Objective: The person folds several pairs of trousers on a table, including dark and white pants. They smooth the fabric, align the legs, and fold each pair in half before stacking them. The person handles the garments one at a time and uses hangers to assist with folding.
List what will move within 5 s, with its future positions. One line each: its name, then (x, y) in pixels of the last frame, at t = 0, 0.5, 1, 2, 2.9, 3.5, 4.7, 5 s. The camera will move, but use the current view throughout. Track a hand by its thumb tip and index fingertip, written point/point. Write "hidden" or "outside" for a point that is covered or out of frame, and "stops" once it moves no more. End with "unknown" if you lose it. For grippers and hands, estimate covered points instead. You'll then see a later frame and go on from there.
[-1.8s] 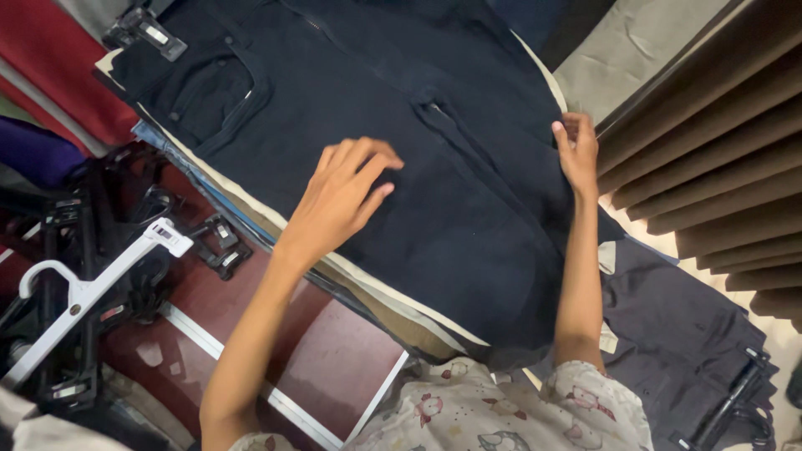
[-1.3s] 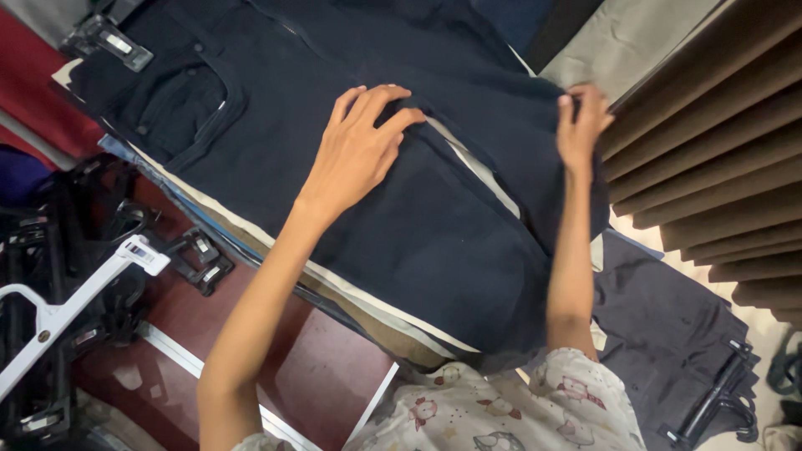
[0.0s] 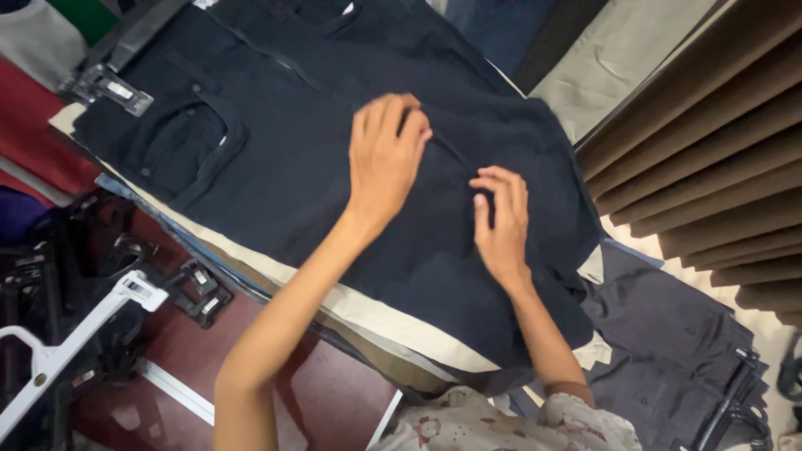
navy trousers: (376, 157) outside stops
left hand: (431, 135)/(424, 120) (409, 188)/(420, 142) (366, 267)/(371, 219) outside outside outside outside outside
right hand: (475, 198)/(477, 183) (406, 251)/(417, 203) (407, 263)/(378, 238) (227, 337)/(185, 333) outside outside outside outside

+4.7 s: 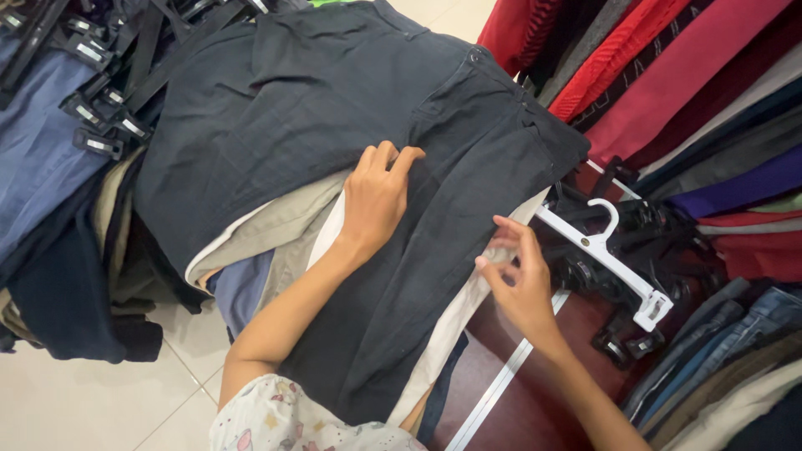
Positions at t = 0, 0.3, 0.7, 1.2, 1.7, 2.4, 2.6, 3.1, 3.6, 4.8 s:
dark grey trousers: (376, 150) (378, 151) (374, 156) (377, 167) (377, 175) (363, 183) (358, 203) (351, 220) (351, 227) (393, 237)
left hand: (400, 170)/(416, 151) (416, 182)/(433, 173) (414, 184)/(421, 162) (321, 201)/(308, 169) (262, 206)/(270, 160) (302, 220)/(317, 183) (360, 216)/(371, 185) (302, 239)/(309, 197) (259, 291)/(259, 246) (312, 300)/(309, 284)
right hand: (479, 261)/(497, 218) (467, 267)/(483, 226) (456, 275)/(460, 256) (460, 270)/(461, 251) (458, 273)/(459, 253) (451, 243)/(455, 225) (435, 227)/(448, 210) (392, 202)/(388, 189) (414, 203)/(431, 199) (452, 341)/(444, 319)

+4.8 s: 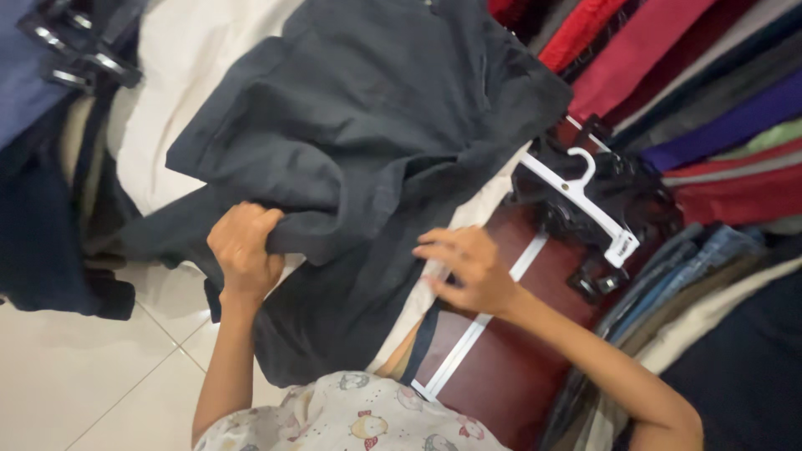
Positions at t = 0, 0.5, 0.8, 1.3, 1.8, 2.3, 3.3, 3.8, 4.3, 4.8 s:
dark grey trousers: (370, 163) (397, 161) (413, 163) (445, 162) (440, 145) (417, 153) (472, 148) (446, 149) (448, 161) (454, 145)
left hand: (281, 234)/(277, 216) (375, 204)/(388, 177) (380, 195)/(384, 161) (427, 125)/(424, 96) (428, 167)/(425, 109) (323, 209)/(286, 150) (372, 132)/(367, 129) (435, 225)/(473, 187) (448, 193)/(463, 177) (435, 181)/(440, 158)
right hand: (428, 277)/(421, 254) (417, 271)/(411, 263) (488, 244)/(479, 233) (621, 131)/(621, 124) (568, 205)/(602, 177) (463, 297)/(457, 281) (597, 239)/(615, 219) (466, 317)/(522, 242) (505, 307)/(540, 260) (565, 236)/(607, 176)

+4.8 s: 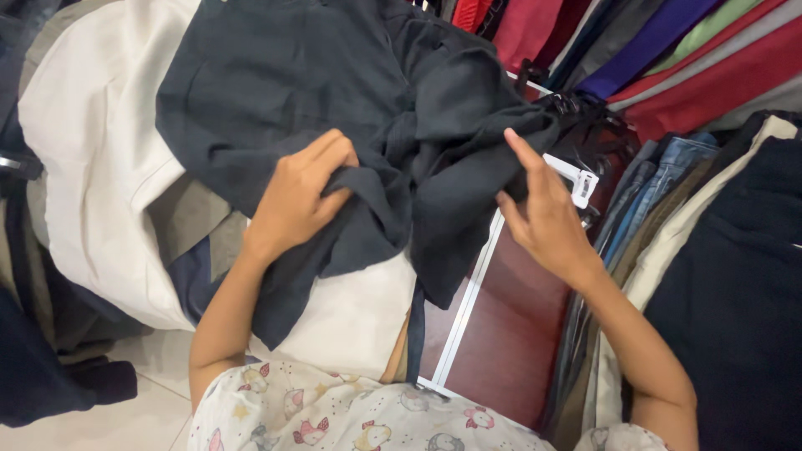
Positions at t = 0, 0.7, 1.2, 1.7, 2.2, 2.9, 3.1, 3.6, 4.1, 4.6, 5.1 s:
dark grey trousers: (357, 144) (362, 183) (354, 137) (349, 135) (350, 146) (395, 190) (467, 218) (528, 300) (497, 311) (486, 308) (487, 310)
left hand: (351, 186)/(345, 162) (353, 249)/(363, 255) (264, 71)/(234, 68) (270, 84)/(193, 47) (254, 104)/(220, 45) (264, 190)/(218, 101) (336, 210)/(303, 104) (417, 253)/(423, 177) (440, 246)/(419, 142) (451, 183)/(435, 155) (440, 179)/(424, 152)
right hand: (497, 196)/(512, 128) (482, 289)/(475, 290) (494, 78)/(462, 90) (450, 114)/(476, 97) (444, 129)/(493, 89) (538, 163)/(541, 104) (629, 224)/(649, 153) (647, 340)/(706, 290) (637, 288)/(673, 261) (597, 239)/(607, 225) (606, 240)/(610, 234)

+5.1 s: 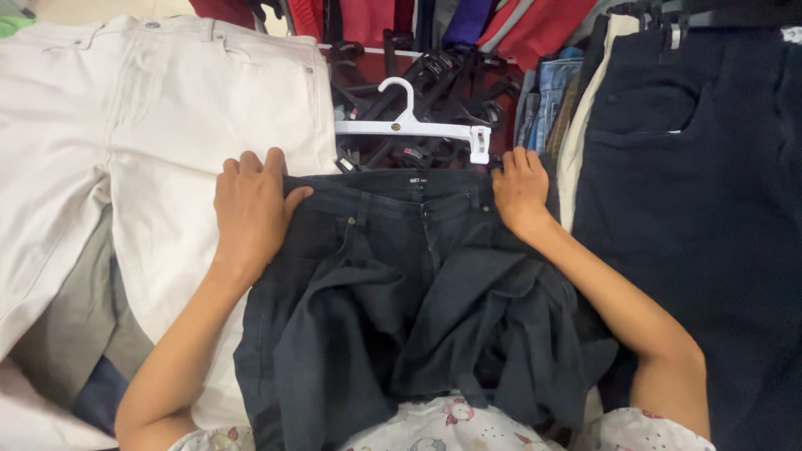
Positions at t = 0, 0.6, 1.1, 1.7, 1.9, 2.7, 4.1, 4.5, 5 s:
dark grey trousers: (414, 294) (399, 294) (407, 299) (401, 296) (398, 279) (391, 283) (355, 292) (352, 289) (361, 289)
white clip hanger: (405, 127) (405, 127) (402, 127) (405, 120) (407, 116) (418, 118) (390, 145) (377, 134) (383, 133)
left hand: (307, 191)/(275, 172) (295, 181)/(240, 179) (318, 286)/(355, 239) (325, 234)/(289, 234) (279, 187)/(280, 163) (291, 175)/(275, 172) (290, 169)/(275, 151) (300, 172)/(287, 161) (304, 174)/(290, 167)
right hand: (499, 179)/(502, 172) (418, 130)/(429, 112) (409, 143)/(417, 121) (410, 133)/(423, 112) (413, 129)/(424, 108) (431, 122)/(440, 115) (328, 131)/(326, 119) (341, 113)/(342, 107) (338, 120)/(340, 119)

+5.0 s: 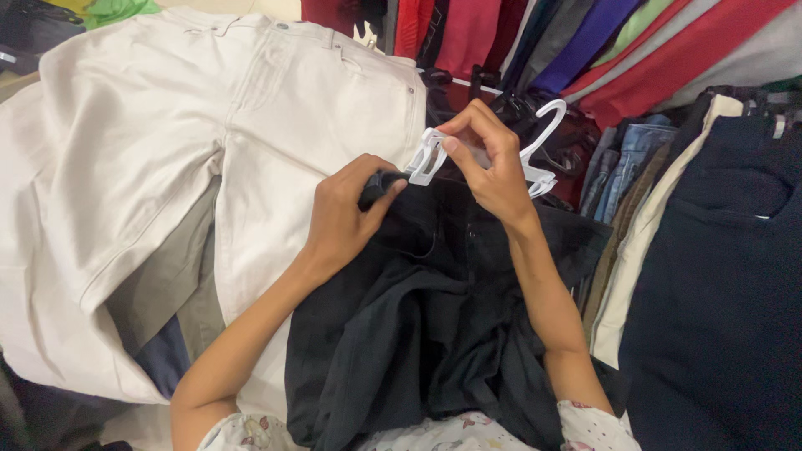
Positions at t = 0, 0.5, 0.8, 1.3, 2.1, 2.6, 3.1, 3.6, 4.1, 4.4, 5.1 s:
dark grey trousers: (432, 301) (432, 301) (434, 301) (433, 305) (452, 310) (446, 302) (448, 299) (456, 302) (461, 298) (464, 300) (471, 303)
white clip hanger: (495, 160) (491, 170) (490, 175) (490, 179) (478, 169) (471, 164) (460, 165) (481, 163) (488, 169) (492, 170) (504, 172)
left hand: (403, 181)/(392, 173) (394, 174)/(379, 174) (389, 171)/(375, 173) (391, 168)/(377, 173) (389, 174)/(363, 137) (540, 196)/(548, 169) (541, 179)/(541, 174) (594, 166)/(588, 164) (608, 175)/(604, 173) (615, 177)/(610, 174) (629, 180)/(624, 177)
right hand: (442, 138)/(443, 137) (422, 150)/(425, 148) (414, 157)/(416, 153) (411, 160)/(409, 154) (548, 169)/(549, 154) (567, 226)/(570, 216) (567, 235)/(573, 218) (583, 235)/(593, 223) (601, 232)/(608, 224) (605, 235)/(613, 224) (618, 239)/(625, 229)

